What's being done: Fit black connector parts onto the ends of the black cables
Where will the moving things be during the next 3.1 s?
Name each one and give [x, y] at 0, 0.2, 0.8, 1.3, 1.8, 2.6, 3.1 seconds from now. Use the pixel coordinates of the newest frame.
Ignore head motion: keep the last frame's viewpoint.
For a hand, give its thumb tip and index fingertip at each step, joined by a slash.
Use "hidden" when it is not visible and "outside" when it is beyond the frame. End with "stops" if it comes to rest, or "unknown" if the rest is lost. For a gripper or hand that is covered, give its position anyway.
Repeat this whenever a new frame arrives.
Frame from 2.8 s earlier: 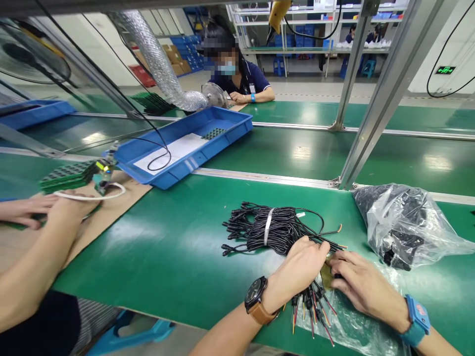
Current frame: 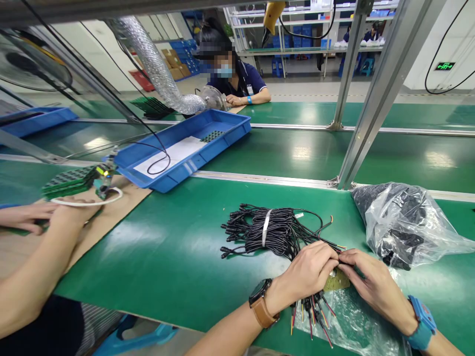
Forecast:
black cable with stripped wire ends: [336, 257] [331, 253] [330, 254] [328, 251] stops
small black connector part: [340, 260] [336, 254] [333, 257] [333, 253] stops
left hand: [334, 262]/[336, 266] [327, 260]/[335, 257] [327, 252]/[325, 260] [322, 251]/[326, 254] [319, 251]/[325, 260] [316, 249]/[323, 258] [321, 249]/[326, 257]
right hand: [344, 267]/[337, 264] [344, 265]/[338, 261] [337, 261]/[331, 260] [335, 258]/[333, 255] [333, 258]/[329, 261] [334, 258]/[331, 257] [332, 257]/[329, 255]

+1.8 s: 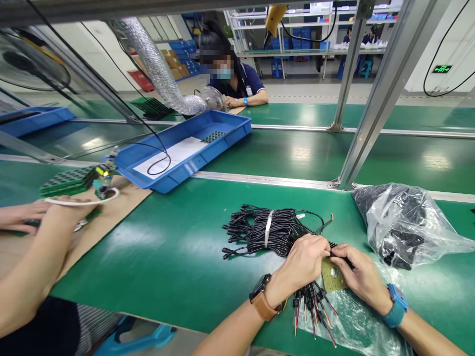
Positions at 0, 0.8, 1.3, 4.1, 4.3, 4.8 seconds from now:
left hand: [321, 251]/[327, 259] [318, 249]/[325, 258] [323, 249]/[328, 256] [311, 255]/[313, 266] [311, 252]/[319, 259] [312, 251]/[319, 261]
right hand: [335, 258]/[331, 260] [336, 257]/[333, 256] [334, 257]/[331, 255] [376, 256]/[375, 248] [330, 278]/[329, 252] [330, 265]/[322, 262]

